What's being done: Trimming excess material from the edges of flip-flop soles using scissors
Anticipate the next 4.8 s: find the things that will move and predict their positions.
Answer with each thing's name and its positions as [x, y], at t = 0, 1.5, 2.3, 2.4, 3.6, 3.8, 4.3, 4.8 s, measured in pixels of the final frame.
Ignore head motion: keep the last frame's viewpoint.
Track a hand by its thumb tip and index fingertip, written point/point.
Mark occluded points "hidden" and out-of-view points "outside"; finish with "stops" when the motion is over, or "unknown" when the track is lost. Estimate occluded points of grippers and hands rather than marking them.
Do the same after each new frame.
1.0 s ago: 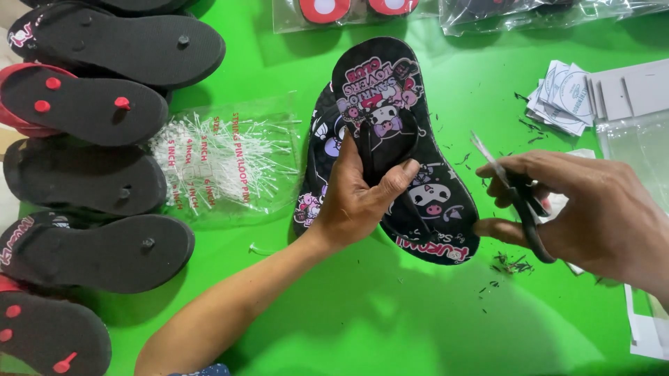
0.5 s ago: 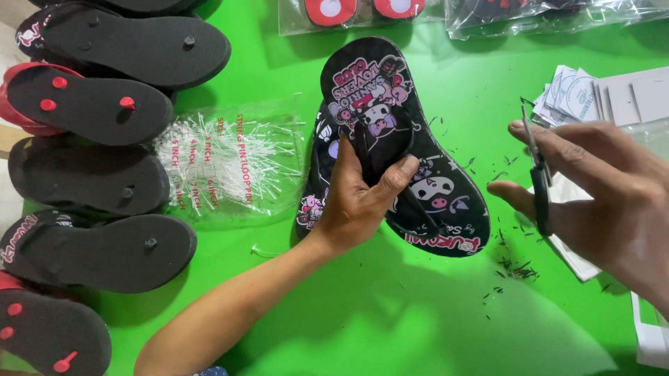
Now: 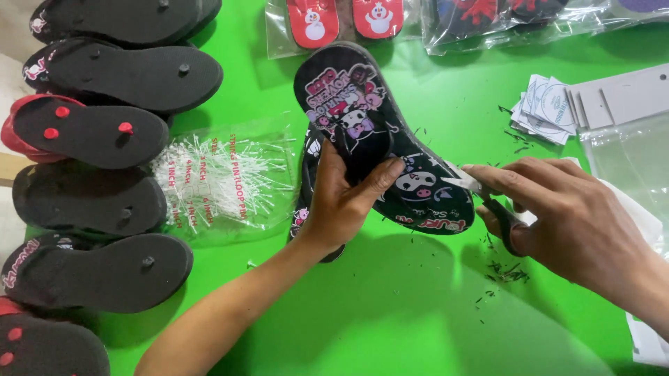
black cartoon-printed flip-flop: [378, 144] [375, 144] [378, 145] [378, 145] [376, 144] [378, 143] [382, 146] [393, 153]
black-handled scissors: [489, 201] [466, 190] [463, 194] [462, 193] [477, 206] [478, 206] [473, 205] [500, 198]
left hand: [399, 168]/[366, 112] [394, 160]/[363, 107] [394, 161]/[360, 105] [395, 161]/[362, 106] [395, 161]/[363, 108] [395, 161]/[361, 110] [395, 161]/[361, 108] [411, 174]/[386, 122]
right hand: [493, 223]/[473, 170] [480, 207]/[454, 153] [479, 217]/[453, 161] [477, 207]/[454, 161] [471, 225]/[460, 175] [472, 222]/[464, 174] [472, 211]/[464, 172] [490, 211]/[490, 163]

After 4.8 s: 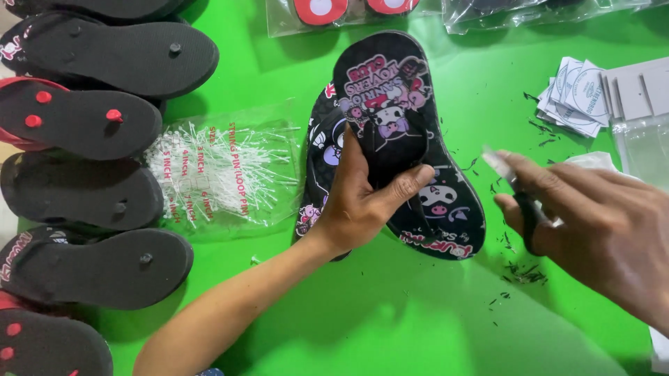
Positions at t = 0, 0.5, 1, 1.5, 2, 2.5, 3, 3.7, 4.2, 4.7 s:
black cartoon-printed flip-flop: [406, 146] [419, 162] [419, 161] [420, 161] [390, 141] [410, 172] [418, 188] [422, 187] [425, 179] [432, 180]
black-handled scissors: [518, 193] [474, 124] [474, 124] [472, 120] [528, 158] [529, 159] [496, 128] [497, 126] [481, 140] [483, 147]
left hand: [426, 170]/[398, 111] [433, 177]/[411, 120] [434, 176]/[415, 120] [436, 178]/[415, 120] [408, 155]/[362, 93] [416, 179]/[413, 129] [425, 195]/[429, 136] [433, 195]/[431, 135] [437, 191]/[425, 123] [447, 196]/[431, 137]
right hand: [506, 206]/[509, 155] [459, 127]/[470, 82] [448, 135]/[466, 79] [451, 135]/[467, 76] [500, 187]/[503, 125] [507, 142]/[522, 116] [460, 137]/[492, 102] [466, 138]/[486, 102] [452, 154]/[476, 111] [458, 150]/[482, 110]

